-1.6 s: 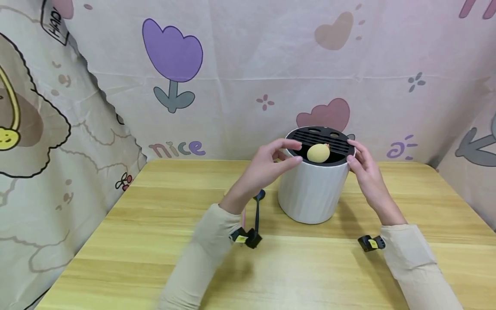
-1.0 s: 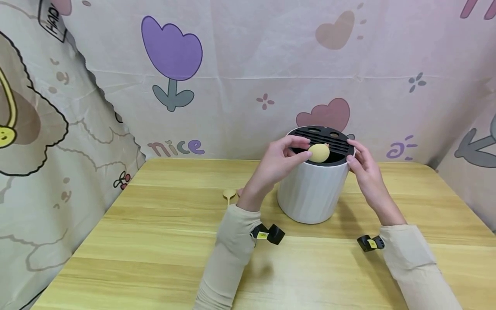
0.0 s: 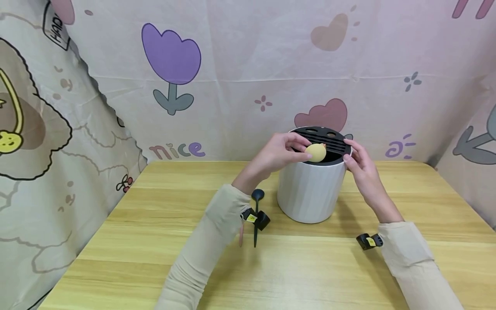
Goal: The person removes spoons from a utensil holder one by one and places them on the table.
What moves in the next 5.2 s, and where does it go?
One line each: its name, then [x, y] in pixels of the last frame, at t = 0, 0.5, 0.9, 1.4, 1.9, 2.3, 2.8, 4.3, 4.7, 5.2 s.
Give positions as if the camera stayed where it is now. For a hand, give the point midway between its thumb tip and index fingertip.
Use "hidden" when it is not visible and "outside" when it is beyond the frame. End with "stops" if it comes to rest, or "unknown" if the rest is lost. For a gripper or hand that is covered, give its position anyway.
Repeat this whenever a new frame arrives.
yellow spoon: [315, 153] [315, 153] [315, 146] [309, 117] [317, 109] [312, 152] [312, 172] [208, 174] [203, 182] [208, 188]
left hand: [307, 152] [306, 153] [306, 144] [298, 113] [300, 106] [301, 144] [307, 171] [202, 172] [197, 180] [201, 187]

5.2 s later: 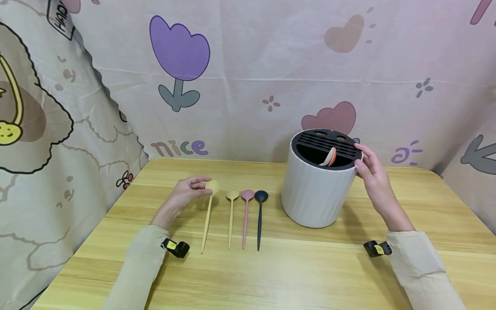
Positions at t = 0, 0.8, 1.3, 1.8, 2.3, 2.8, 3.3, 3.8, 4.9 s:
yellow spoon: [212, 189] [216, 196] stops
left hand: [204, 186] [206, 192] [207, 194] [208, 194] [206, 191] [216, 178] [271, 173] [313, 157] [317, 150]

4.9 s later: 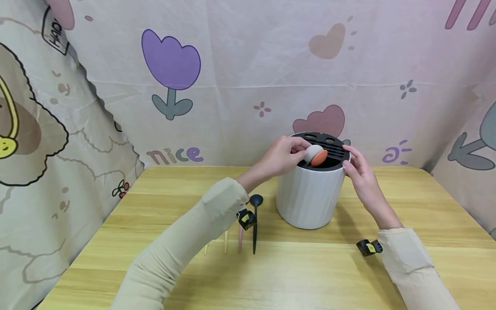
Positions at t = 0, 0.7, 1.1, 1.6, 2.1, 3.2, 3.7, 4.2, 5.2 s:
off-white spoon: [312, 153] [307, 153] [304, 148] [300, 138] [288, 114] [276, 141] [262, 167] [250, 187] [206, 190]
left hand: [306, 152] [300, 152] [296, 147] [292, 135] [278, 110] [267, 136] [257, 165] [245, 186] [201, 188]

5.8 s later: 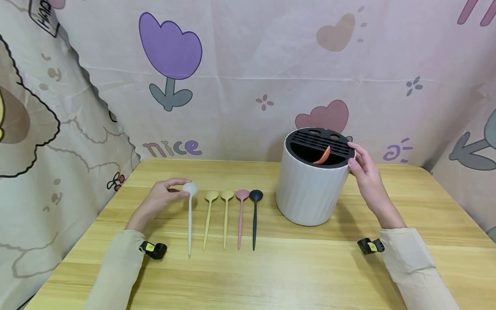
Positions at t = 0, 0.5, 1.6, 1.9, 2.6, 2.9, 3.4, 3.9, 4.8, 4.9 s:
off-white spoon: [190, 190] [191, 193] [196, 196] stops
left hand: [182, 188] [185, 193] [187, 194] [188, 195] [189, 194] [189, 193] [186, 184] [217, 179] [318, 157] [321, 157]

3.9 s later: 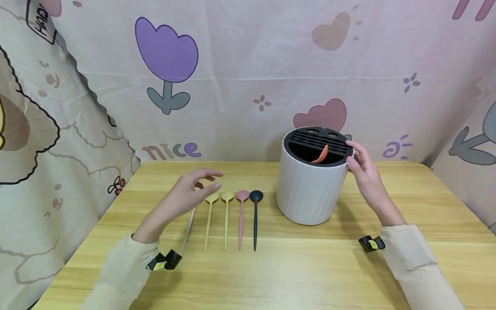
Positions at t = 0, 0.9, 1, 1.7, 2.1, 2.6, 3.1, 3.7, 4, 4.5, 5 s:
orange spoon: [323, 154] [322, 154] [323, 154] [321, 153] [322, 154] [317, 151] [315, 147] [308, 133] [299, 122] [279, 106] [266, 132]
left hand: [216, 180] [316, 156] [319, 156] [320, 150] [318, 149] [314, 145] [307, 146] [299, 133] [290, 122] [267, 107] [252, 130]

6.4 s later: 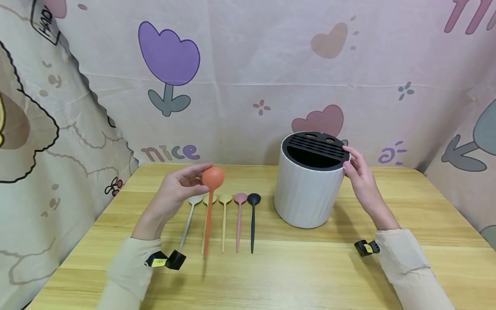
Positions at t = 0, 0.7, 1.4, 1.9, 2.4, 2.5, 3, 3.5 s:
orange spoon: [212, 180] [184, 189] [181, 198] stops
left hand: [205, 178] [175, 187] [173, 197] [174, 199] [174, 198] [174, 198] [173, 195] [165, 186]

